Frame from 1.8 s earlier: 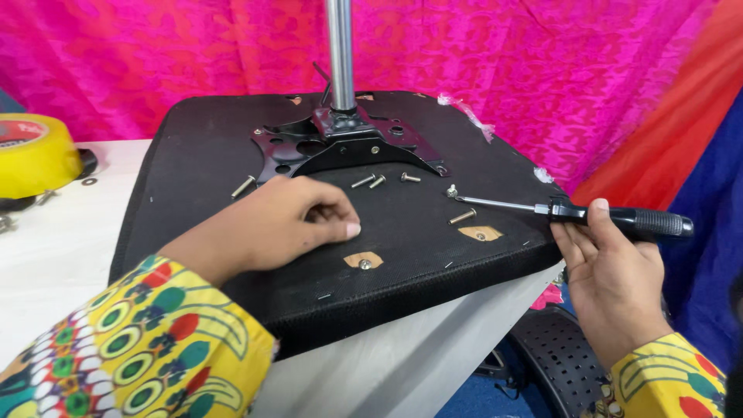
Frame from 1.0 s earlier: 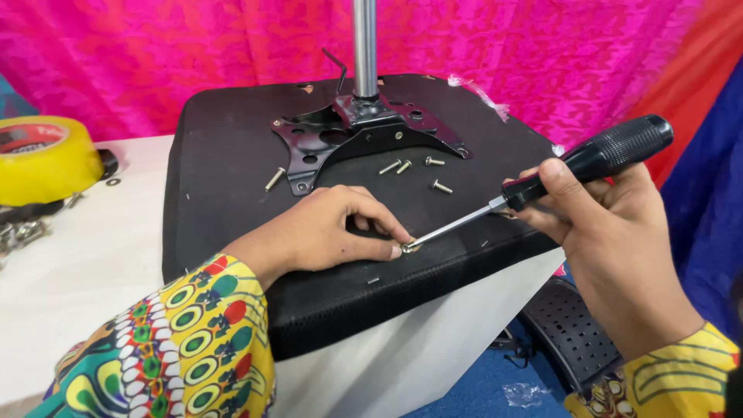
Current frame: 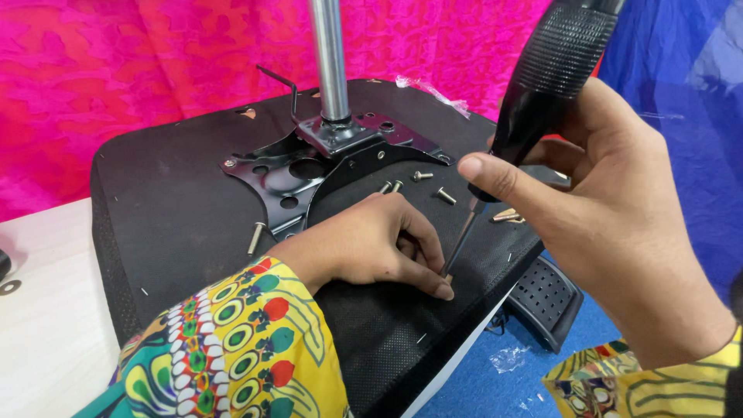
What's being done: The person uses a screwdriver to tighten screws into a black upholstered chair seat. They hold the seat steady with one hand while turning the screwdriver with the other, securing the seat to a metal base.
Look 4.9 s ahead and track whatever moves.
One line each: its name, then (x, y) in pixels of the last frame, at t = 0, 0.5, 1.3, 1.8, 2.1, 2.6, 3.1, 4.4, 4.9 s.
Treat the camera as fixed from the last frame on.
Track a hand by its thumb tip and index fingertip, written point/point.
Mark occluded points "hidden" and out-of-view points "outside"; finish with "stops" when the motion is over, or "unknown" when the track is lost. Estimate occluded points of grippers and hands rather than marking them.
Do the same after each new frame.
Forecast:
black-handled screwdriver: (522, 122) (513, 127) (518, 134) (537, 125) (529, 120) (516, 124) (538, 127) (525, 121) (508, 117)
silver screw: (445, 279) (453, 283) (443, 288) (460, 289) (457, 291) (456, 290) (459, 292) (449, 299) (449, 302)
left hand: (438, 296)/(429, 280) (450, 301)/(444, 287) (452, 297)/(429, 280) (442, 293)/(431, 275) (445, 298)/(430, 276) stops
right hand: (466, 161)/(498, 96) (474, 190)/(482, 152) (467, 172)/(493, 128) (497, 180)/(517, 115) (484, 165)/(514, 117) (487, 172)/(511, 96) (505, 166)/(540, 94) (485, 162)/(521, 103) (485, 160)/(526, 88)

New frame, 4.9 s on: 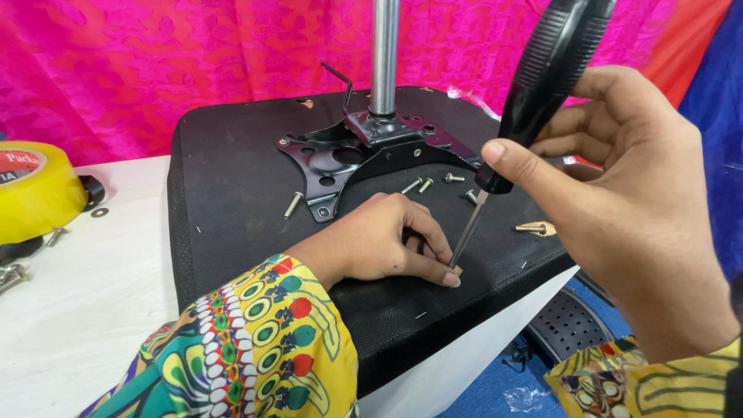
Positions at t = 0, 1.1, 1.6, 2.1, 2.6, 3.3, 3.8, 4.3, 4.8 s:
black-handled screwdriver: (521, 122) (522, 119) (509, 120) (528, 121) (515, 119) (530, 119) (543, 126) (536, 119) (521, 116)
right hand: (497, 156)/(539, 98) (499, 149)/(525, 84) (491, 161)/(521, 88) (501, 143)/(532, 84) (496, 153)/(524, 88) (505, 143)/(548, 82) (520, 145)/(538, 87) (512, 143)/(546, 86) (495, 149)/(533, 90)

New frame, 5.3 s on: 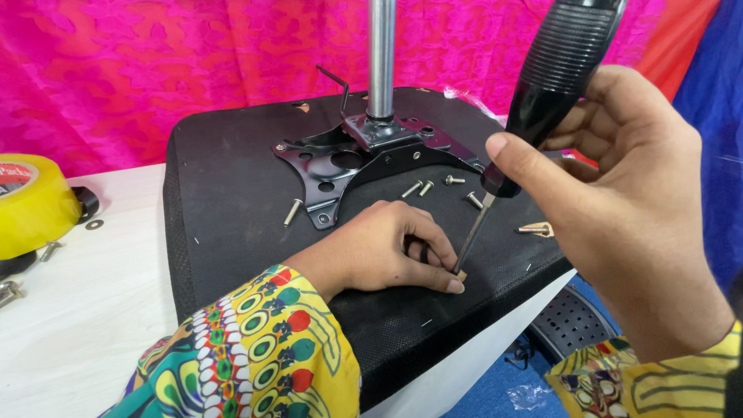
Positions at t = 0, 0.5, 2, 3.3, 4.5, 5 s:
left hand: (454, 294)/(450, 274) (452, 292)/(453, 274) (454, 294)/(439, 272) (456, 297)/(450, 277) (474, 260)/(480, 245) (462, 128)/(475, 134)
right hand: (499, 148)/(533, 97) (491, 142)/(547, 87) (499, 142)/(554, 82) (492, 141)/(535, 93) (512, 148)/(502, 115) (494, 183)/(475, 175)

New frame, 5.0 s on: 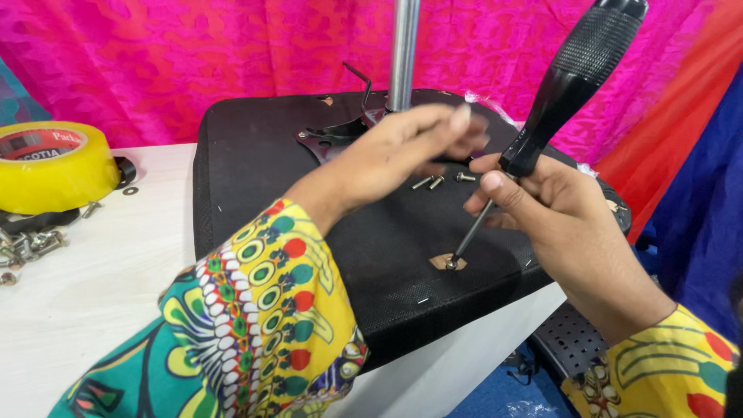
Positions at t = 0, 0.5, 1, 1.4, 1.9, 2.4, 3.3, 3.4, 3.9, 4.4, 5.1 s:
black-handled screwdriver: (537, 130) (539, 123) (501, 113) (515, 111) (505, 118) (535, 131) (528, 126) (536, 131) (566, 131) (507, 121) (544, 132)
silver screw: (452, 265) (452, 265) (463, 263) (465, 259) (471, 260) (458, 258) (458, 259) (457, 258) stops
left hand: (463, 124)/(479, 133) (545, 113)/(560, 91) (547, 114)/(537, 112) (542, 132)/(519, 109) (487, 94)/(546, 100) (533, 149)/(542, 111) (529, 162)/(543, 136) (538, 191)/(540, 144) (550, 174)/(542, 135) (529, 128)/(547, 116) (555, 149)/(535, 130)
right hand: (490, 180)/(475, 172) (480, 209)/(458, 207) (472, 230)/(455, 227) (479, 231)/(462, 234) (480, 229)/(462, 234) (467, 241)/(456, 242) (468, 248)/(452, 250) (468, 254)/(453, 251) (465, 248)/(448, 251) (462, 245)/(446, 254) (464, 248)/(445, 246)

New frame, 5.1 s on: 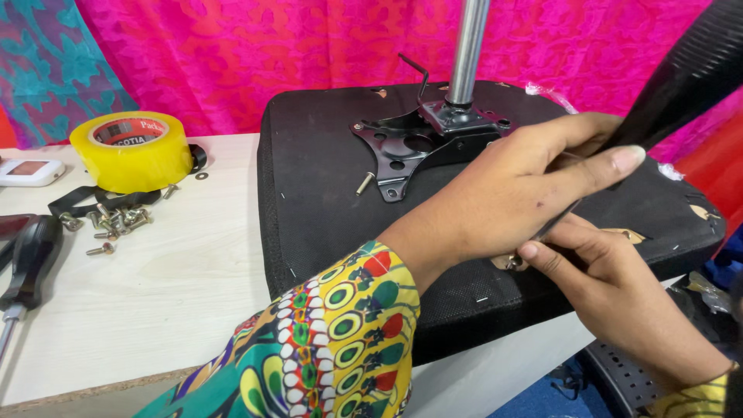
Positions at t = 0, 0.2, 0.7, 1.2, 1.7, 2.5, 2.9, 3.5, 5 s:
black-handled screwdriver: (639, 130) (627, 137) (591, 146) (547, 107) (566, 120) (623, 113) (656, 122) (618, 111) (617, 111)
silver screw: (513, 262) (510, 268) (510, 279) (509, 263) (507, 270) (513, 263) (505, 257) (509, 258) (517, 263)
left hand: (667, 150)/(626, 128) (641, 193)/(592, 130) (599, 154)/(599, 146) (551, 119)/(568, 111) (570, 148)/(564, 121) (524, 294)/(509, 265) (520, 278)/(498, 261) (529, 275)/(487, 261) (531, 289)/(505, 270)
right hand: (528, 253)/(506, 249) (526, 264)/(506, 258) (519, 274)/(501, 263) (528, 242)/(512, 231) (523, 247)/(511, 240) (585, 131)/(602, 89) (616, 140)/(631, 106) (568, 139)/(597, 95) (593, 131)/(598, 93)

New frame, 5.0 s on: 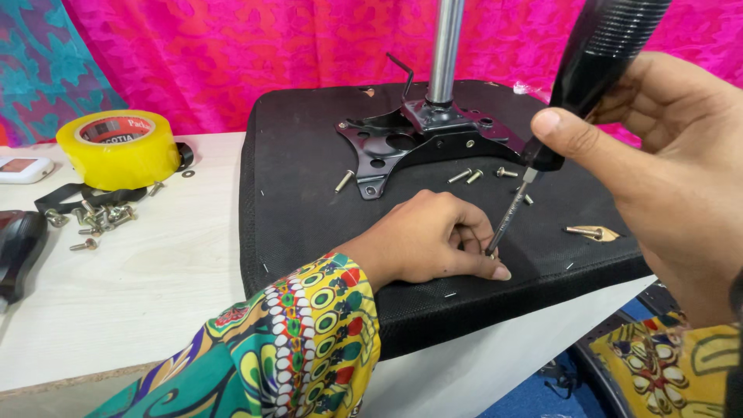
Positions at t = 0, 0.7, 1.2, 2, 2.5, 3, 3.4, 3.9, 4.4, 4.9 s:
black-handled screwdriver: (569, 104) (573, 101) (578, 100) (583, 95) (569, 89) (602, 98) (603, 96) (585, 100) (574, 96) (551, 97)
right hand: (546, 124)/(552, 88) (571, 110)/(578, 63) (579, 113)/(581, 69) (542, 108)/(563, 72) (549, 101)/(585, 42) (575, 105)/(593, 68) (584, 106)/(606, 47) (581, 114)/(589, 45) (560, 113)/(569, 58) (549, 112)/(550, 48)

